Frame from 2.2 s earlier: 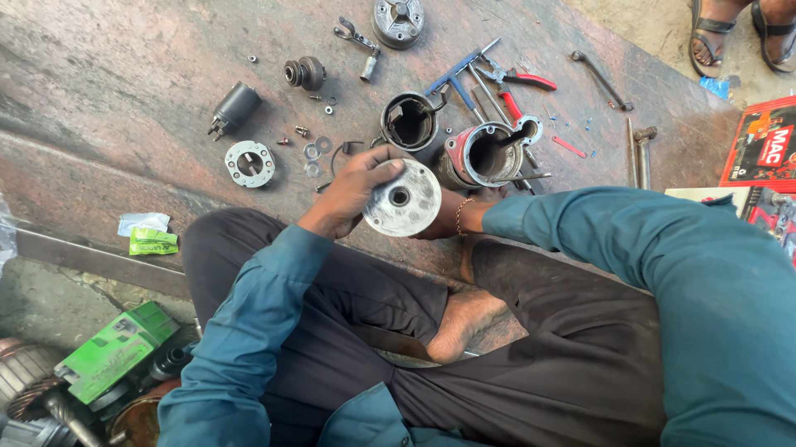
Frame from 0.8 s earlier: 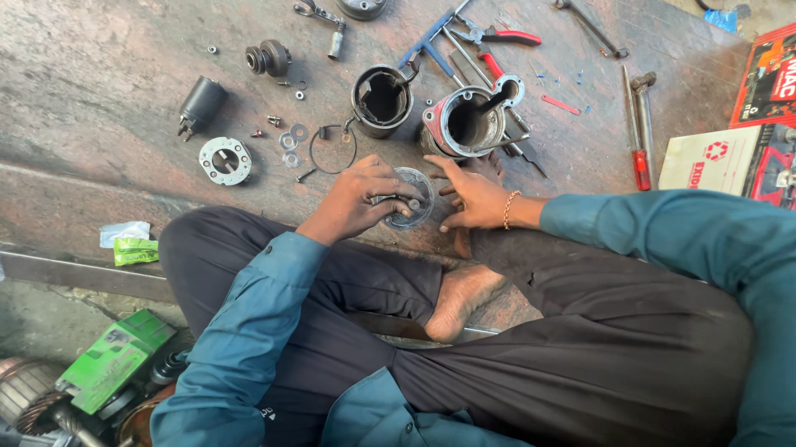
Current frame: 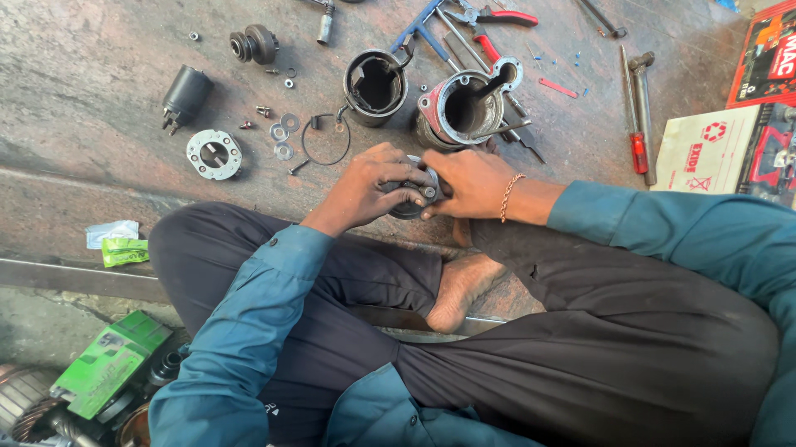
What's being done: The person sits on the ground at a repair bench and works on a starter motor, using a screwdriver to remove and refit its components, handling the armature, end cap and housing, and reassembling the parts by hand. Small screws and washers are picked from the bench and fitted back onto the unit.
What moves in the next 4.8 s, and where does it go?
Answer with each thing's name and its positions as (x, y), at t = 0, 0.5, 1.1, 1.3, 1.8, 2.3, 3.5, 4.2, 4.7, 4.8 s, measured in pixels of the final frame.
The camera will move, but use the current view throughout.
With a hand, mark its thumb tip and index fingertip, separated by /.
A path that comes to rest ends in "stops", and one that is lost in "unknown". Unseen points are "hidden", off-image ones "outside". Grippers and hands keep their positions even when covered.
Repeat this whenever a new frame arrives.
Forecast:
round silver end plate: (413, 189) (410, 182) (417, 176) (420, 181) (413, 195) (401, 189) (376, 172) (370, 173) (365, 180) (370, 185)
armature with shaft: (420, 194) (401, 183) (406, 176) (413, 182) (402, 192) (385, 157) (366, 128) (358, 124) (358, 131) (368, 139)
left hand: (419, 200)/(426, 177) (381, 196)/(385, 154) (385, 182)/(390, 160) (390, 156)/(401, 182) (400, 156)/(401, 159) (386, 142)/(374, 116) (379, 163)/(319, 70) (368, 145)/(301, 54) (370, 154)/(310, 64) (378, 167)/(332, 76)
right hand: (427, 218)/(433, 175) (426, 198)/(416, 181) (428, 186)/(422, 174) (426, 180)/(423, 184) (429, 237)/(426, 226) (446, 171)/(433, 174) (402, 189)/(389, 122) (404, 185)/(395, 135) (404, 194)/(383, 142) (407, 192)/(385, 144)

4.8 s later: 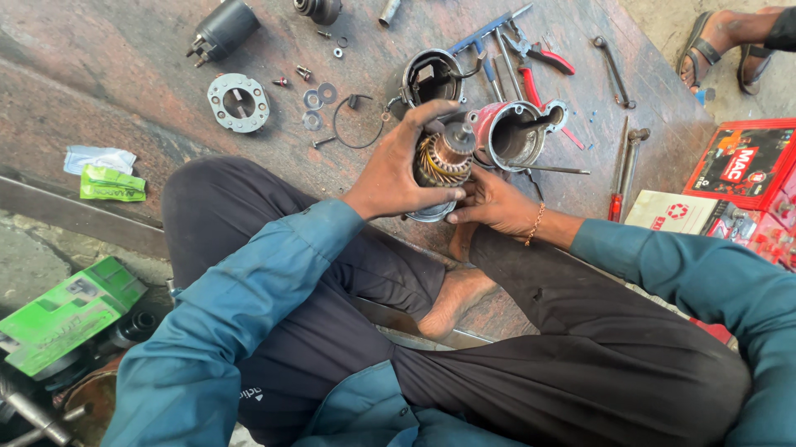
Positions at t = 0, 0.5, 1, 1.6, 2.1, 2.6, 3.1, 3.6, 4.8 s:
round silver end plate: (430, 206) (432, 203) (410, 171) (375, 102) (368, 97) (398, 135) (417, 154) (426, 170) (422, 169)
armature with shaft: (442, 164) (438, 155) (400, 139) (354, 78) (348, 75) (375, 121) (397, 138) (421, 172) (407, 183)
dark pinion drive gear: (317, 7) (317, 7) (317, 7) outside outside (485, 166) (471, 179) (449, 176) (447, 172)
left hand: (456, 197)/(448, 105) (458, 176)/(435, 92) (384, 95)/(392, 97) (320, 41)/(340, 51) (312, 38)/(334, 49) (351, 97)/(395, 105) (379, 112)/(419, 132) (400, 136)/(435, 163) (401, 138)/(427, 173)
right hand: (454, 218)/(440, 166) (458, 199)/(449, 183) (466, 137)/(457, 167) outside outside (468, 193)/(461, 139) (476, 209)/(462, 171) (479, 199)/(443, 171) (495, 187)/(449, 178)

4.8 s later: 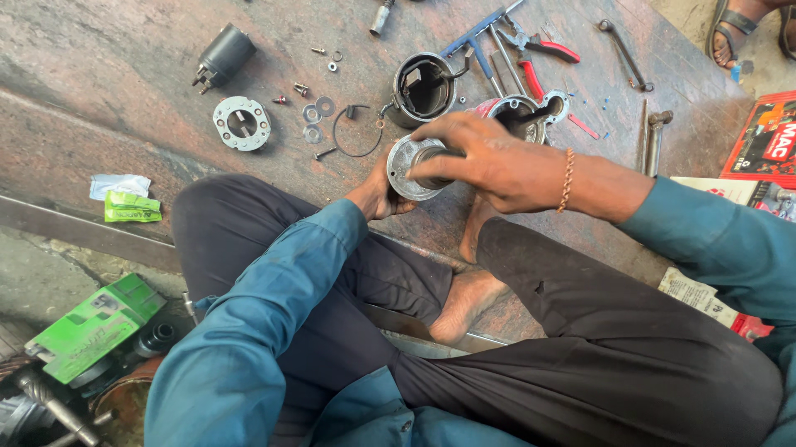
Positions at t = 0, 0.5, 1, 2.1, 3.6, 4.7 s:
round silver end plate: (417, 168) (418, 168) (424, 168) (425, 166) (426, 180) (357, 42)
armature with shaft: (403, 183) (403, 183) (428, 170) (428, 167) hidden hidden
dark pinion drive gear: (434, 168) (438, 168) (560, 80) (465, 168) (446, 164) hidden
left hand: (393, 137)/(423, 171) (396, 137)/(425, 172) (399, 138)/(426, 171) (399, 135)/(431, 171) (439, 214)/(446, 149) (384, 77)/(394, 56)
right hand: (475, 179)/(418, 172) (452, 203)/(431, 152) (572, 146)/(585, 58) (447, 197)/(454, 154) (454, 181)/(456, 160) outside

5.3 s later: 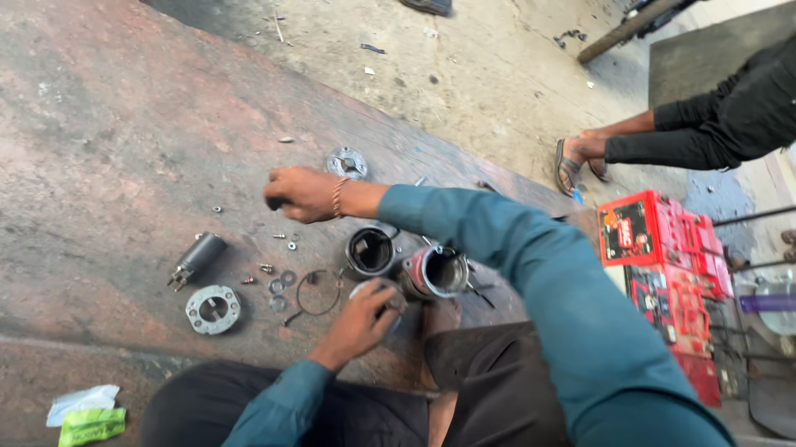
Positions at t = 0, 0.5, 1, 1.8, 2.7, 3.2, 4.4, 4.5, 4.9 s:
round silver end plate: (373, 298) (420, 355) (442, 342) (432, 346) (430, 345) (428, 347) (386, 287) (382, 284) (378, 283)
small dark metal collar: (274, 202) (430, 333) (453, 326) (443, 327) (442, 328) hidden hidden hidden hidden
left hand: (397, 312)/(400, 304) (428, 343)/(429, 326) (453, 333)/(453, 320) (448, 339)/(446, 319) (444, 340)/(443, 317) (445, 345)/(440, 327) (412, 329)/(410, 316) (406, 324)/(405, 311) (402, 323)/(400, 309)
right hand: (283, 210)/(270, 206) (436, 338)/(435, 327) (464, 341)/(462, 330) (452, 341)/(447, 328) (457, 339)/(451, 326) (457, 338)/(449, 328) (283, 209)/(268, 183) (286, 206)/(269, 188) (285, 204)/(264, 177)

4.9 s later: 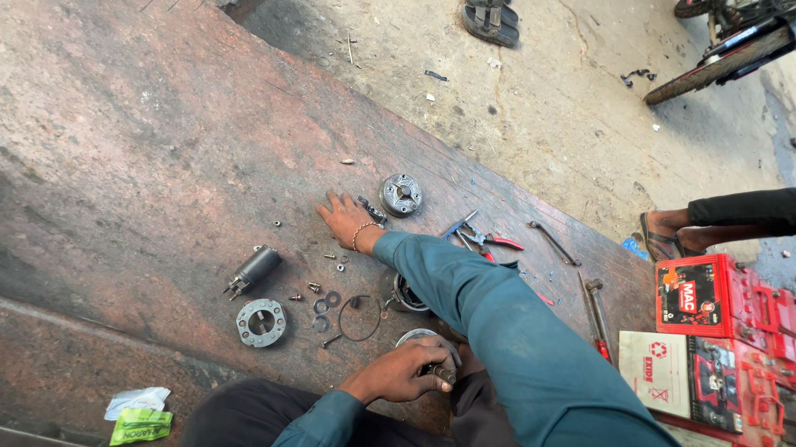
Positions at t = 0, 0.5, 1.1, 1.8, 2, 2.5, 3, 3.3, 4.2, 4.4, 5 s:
round silver end plate: (425, 344) (426, 342) (425, 348) (428, 349) (428, 348) (435, 361) (452, 401) (489, 389) (502, 367) stops
armature with shaft: (443, 374) (447, 373) (444, 375) (458, 380) (460, 380) (455, 388) (444, 394) (477, 396) (487, 375) (486, 384) (491, 394)
dark pinion drive gear: (435, 365) (438, 365) (437, 369) (446, 374) (448, 373) (447, 381) (447, 394) (481, 391) (494, 370) (491, 375) (496, 382)
small dark metal collar: hidden hidden hidden (353, 185) (346, 245) (475, 282) (677, 339) (674, 422) (624, 381) (619, 381) hidden
left hand: (447, 394)/(446, 377) (452, 392)/(449, 376) (452, 397)/(454, 379) (462, 403)/(464, 380) (463, 401)/(465, 380) (461, 409)/(462, 392) (453, 407)/(455, 393) (483, 407)/(487, 397) (498, 386)/(498, 378) (496, 395)/(498, 383) (497, 404)/(505, 393)
right hand: (336, 236)/(320, 208) (339, 235)/(332, 224) (339, 229)/(333, 228) (354, 192)/(348, 186) (354, 258)/(348, 244) (357, 251)/(352, 240) (560, 299)/(575, 289) (598, 403)/(597, 396) (569, 386)/(576, 378) (572, 388)/(576, 384) (645, 359)/(654, 353)

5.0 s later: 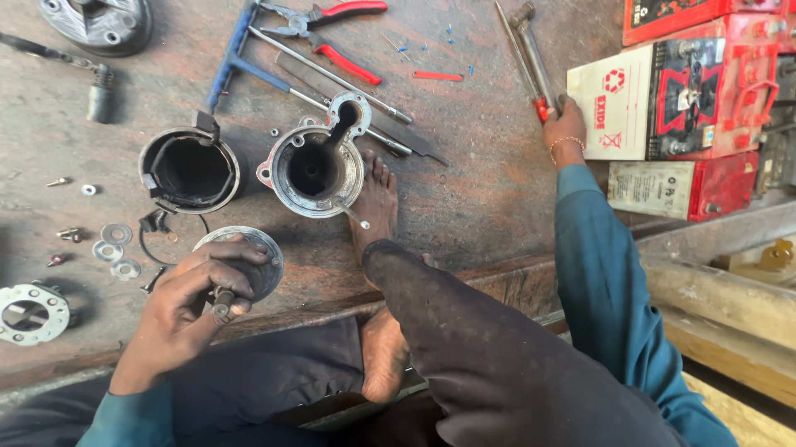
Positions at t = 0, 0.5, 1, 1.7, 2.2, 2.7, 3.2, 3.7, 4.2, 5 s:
round silver end plate: (241, 263) (257, 264) (251, 260) (256, 259) (261, 259) stops
dark pinion drive gear: (230, 283) (243, 280) (237, 275) (239, 275) (247, 275) (245, 277) (248, 278) (241, 280) (247, 275) (245, 273)
metal socket wrench: (536, 60) (560, 87) (511, 223) (510, 194) (529, 225) (540, 215) (535, 245) (564, 234) (469, 258) (474, 226)
left hand: (244, 306)/(244, 293) (258, 306)/(255, 295) (253, 299)/(247, 288) (258, 300)/(252, 287) (263, 299)/(256, 283) (258, 302)/(254, 287) (262, 302)/(260, 286) (253, 303)/(251, 287) (270, 280)/(267, 267) (261, 298)/(251, 288)
right hand: (545, 100)/(558, 86) (560, 116)/(559, 123) (517, 254)/(523, 260) (521, 220)/(536, 227) (538, 247)/(553, 251) (549, 240)/(560, 247) (548, 270)/(561, 273) (548, 270)/(548, 269) (504, 274)/(506, 286) (464, 150)/(482, 118)

